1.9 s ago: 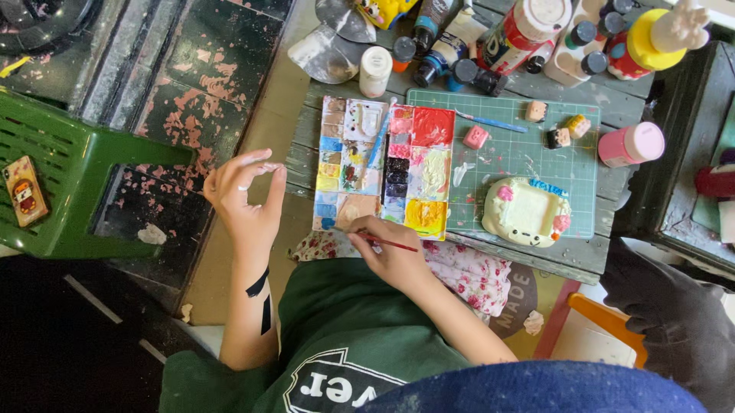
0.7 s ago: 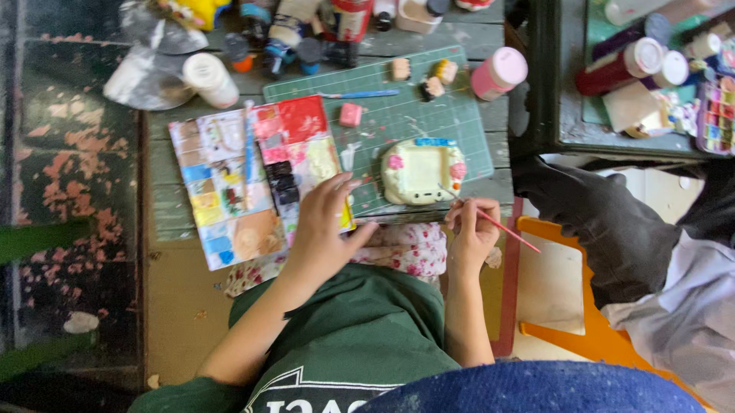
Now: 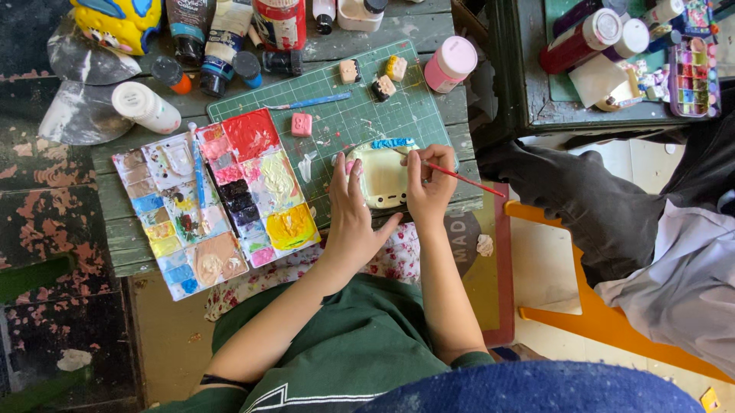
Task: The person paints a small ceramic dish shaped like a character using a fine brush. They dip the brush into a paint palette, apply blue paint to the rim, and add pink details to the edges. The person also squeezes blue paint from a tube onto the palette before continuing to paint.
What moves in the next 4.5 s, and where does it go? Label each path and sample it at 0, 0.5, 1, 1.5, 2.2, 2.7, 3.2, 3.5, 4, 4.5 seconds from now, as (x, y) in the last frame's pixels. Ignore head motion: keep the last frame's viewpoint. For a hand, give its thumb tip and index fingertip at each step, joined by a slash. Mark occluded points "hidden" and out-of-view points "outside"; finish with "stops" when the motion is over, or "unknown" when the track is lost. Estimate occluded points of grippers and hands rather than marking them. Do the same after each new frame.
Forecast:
right hand: (413, 147)/(422, 151) (411, 148)/(420, 153) (418, 147)/(425, 152) (418, 149)/(427, 152) (413, 150)/(421, 154) (425, 148)/(433, 154) (432, 147)/(440, 153) (429, 149)/(436, 154) (430, 148)/(438, 153) (439, 148)/(444, 154)

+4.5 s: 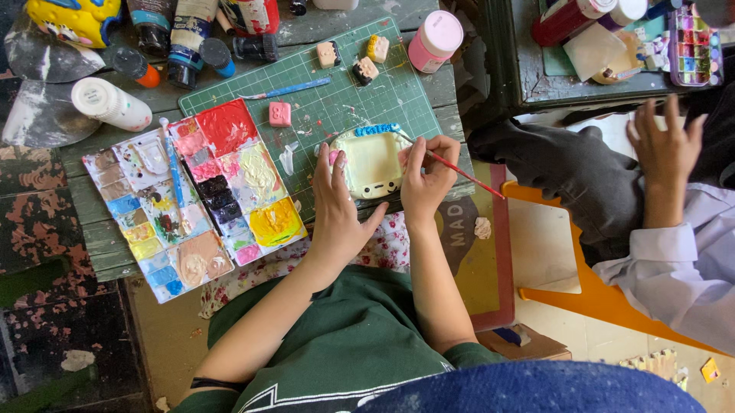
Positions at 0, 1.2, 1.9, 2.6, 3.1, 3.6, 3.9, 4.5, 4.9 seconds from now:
fine red-handled paintbrush: (448, 164) (447, 174) (419, 167) (421, 163) (418, 165) (413, 167) (417, 171) (412, 173) (409, 173)
right hand: (420, 137)/(426, 143) (412, 142)/(421, 146) (387, 142)/(396, 147) (389, 139)/(398, 143) (384, 143)/(393, 147) (380, 144)/(390, 149) (383, 146)/(394, 147) (380, 148)/(391, 150) (378, 147)/(387, 149)

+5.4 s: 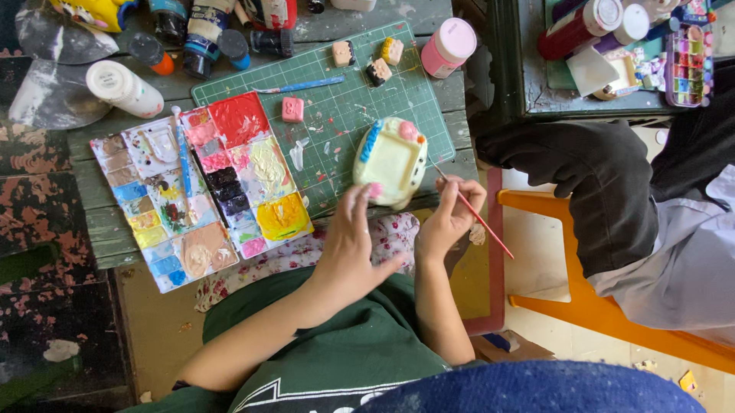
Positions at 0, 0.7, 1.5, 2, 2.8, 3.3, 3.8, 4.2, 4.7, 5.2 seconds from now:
cream ceramic character dish: (390, 163) (383, 150) (382, 153) (382, 153) (384, 153) (382, 149) (380, 150) (378, 156) (359, 147) (371, 159)
fine red-handled paintbrush: (473, 211) (473, 162) (426, 235) (433, 238) (441, 240) (450, 228) (469, 198) (461, 188) (446, 169) (454, 170)
left hand: (404, 254)/(366, 186) (372, 205)/(335, 152) (379, 198)/(338, 151) (380, 197)/(337, 154) (382, 197)/(338, 151) (388, 191)/(339, 142) (387, 195)/(329, 136) (390, 199)/(330, 137) (356, 168)/(306, 131) (350, 149)/(331, 127)
right hand: (454, 181)/(460, 183) (456, 137)/(461, 137) (404, 201)/(415, 206) (415, 203)/(421, 210) (421, 201)/(428, 208) (432, 199)/(438, 203) (467, 175)/(467, 179) (452, 162)/(451, 164) (435, 137)/(434, 137) (455, 136)/(446, 138)

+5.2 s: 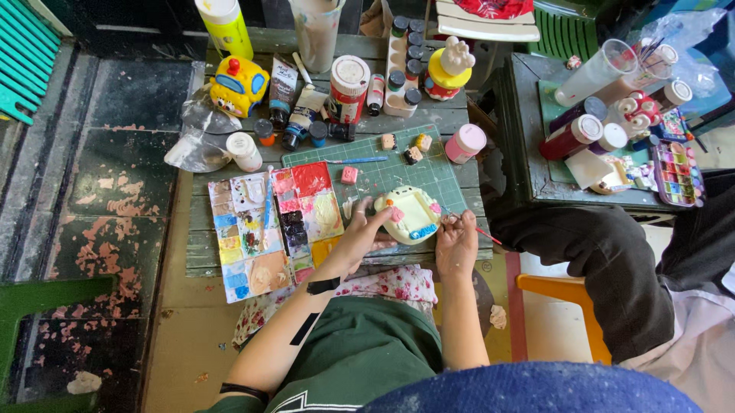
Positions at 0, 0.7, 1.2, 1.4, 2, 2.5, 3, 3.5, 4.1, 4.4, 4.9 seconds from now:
cream ceramic character dish: (408, 215) (406, 246) (353, 244) (353, 249) (356, 254) stops
fine red-handled paintbrush: (473, 227) (473, 225) (462, 253) (464, 261) (471, 281) (473, 278) (472, 282) (470, 290) (471, 287) (475, 283) (477, 287)
left hand: (394, 203)/(378, 191) (393, 214)/(400, 207) (312, 231)/(343, 220) (311, 236)/(340, 223) (313, 243)/(345, 230) (309, 243)/(340, 227) (303, 243)/(336, 228) stops
right hand: (474, 201)/(466, 203) (471, 206)/(466, 208) (436, 245)/(436, 244) (432, 253)/(429, 252) (435, 263)/(434, 260) (432, 263)/(431, 262) (433, 268)/(430, 268) (420, 272)/(419, 272) (425, 269)/(422, 267) (439, 269)/(434, 268) (440, 272)/(435, 272)

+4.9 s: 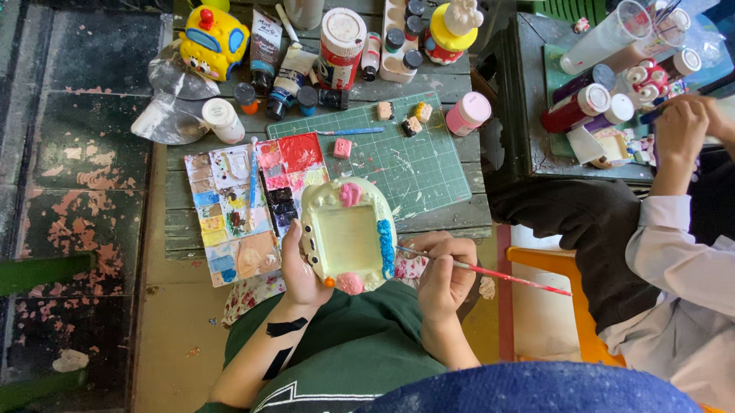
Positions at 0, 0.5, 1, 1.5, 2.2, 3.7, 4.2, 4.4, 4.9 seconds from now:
cream ceramic character dish: (348, 235) (346, 237) (341, 235) (338, 232) (330, 230) stops
fine red-handled paintbrush: (482, 271) (482, 293) (475, 296) (481, 281) (480, 284) (479, 279) (460, 298) (460, 297) (456, 307)
left hand: (292, 223)/(331, 206) (289, 225)/(326, 209) (284, 226)/(322, 206) (286, 233)/(317, 208) (278, 232)/(307, 207) (275, 234)/(304, 208) (283, 249)/(297, 214) stops
right hand: (444, 255)/(437, 254) (441, 272)/(434, 264) (427, 273)/(422, 267) (448, 261)/(445, 255) (436, 267)/(431, 258) (445, 258)/(448, 250) (418, 268)/(419, 262) (410, 261)/(410, 257) (397, 259)/(403, 257)

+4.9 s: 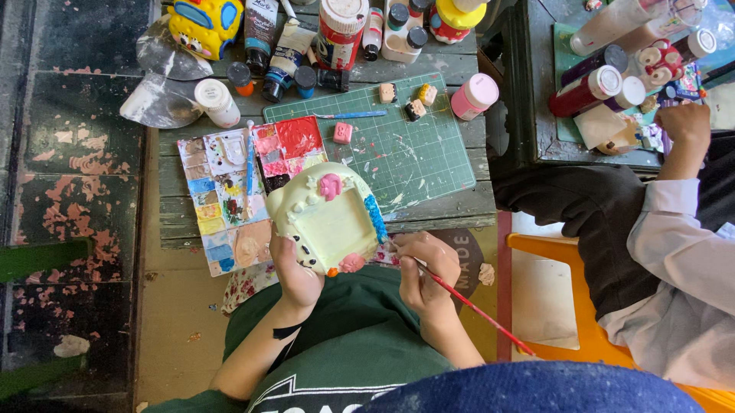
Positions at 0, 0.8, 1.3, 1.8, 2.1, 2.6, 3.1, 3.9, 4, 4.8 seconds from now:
cream ceramic character dish: (328, 218) (346, 203) (390, 187) (404, 181) (404, 181) (404, 181) (403, 180) (383, 179) (373, 180) (182, 194)
fine red-handled paintbrush: (462, 298) (464, 241) (470, 223) (479, 216) (477, 216) (480, 225) (441, 224) (445, 242) (442, 245) (392, 199)
left hand: (284, 236)/(297, 200) (301, 183)/(332, 171) (414, 151)/(406, 167) (448, 151)/(412, 129) (444, 155)/(416, 124) (393, 195)/(381, 155) (389, 214)/(370, 160) (385, 209)/(335, 170) (376, 212)/(311, 156) (173, 239)/(152, 171)
right hand: (401, 249)/(407, 247) (444, 198)/(455, 189) (463, 193)/(480, 180) (462, 201)/(489, 186) (462, 204)/(485, 188) (460, 207)/(480, 190) (446, 203)/(449, 190) (422, 205)/(431, 202) (415, 207)/(426, 205) (373, 173)/(363, 167)

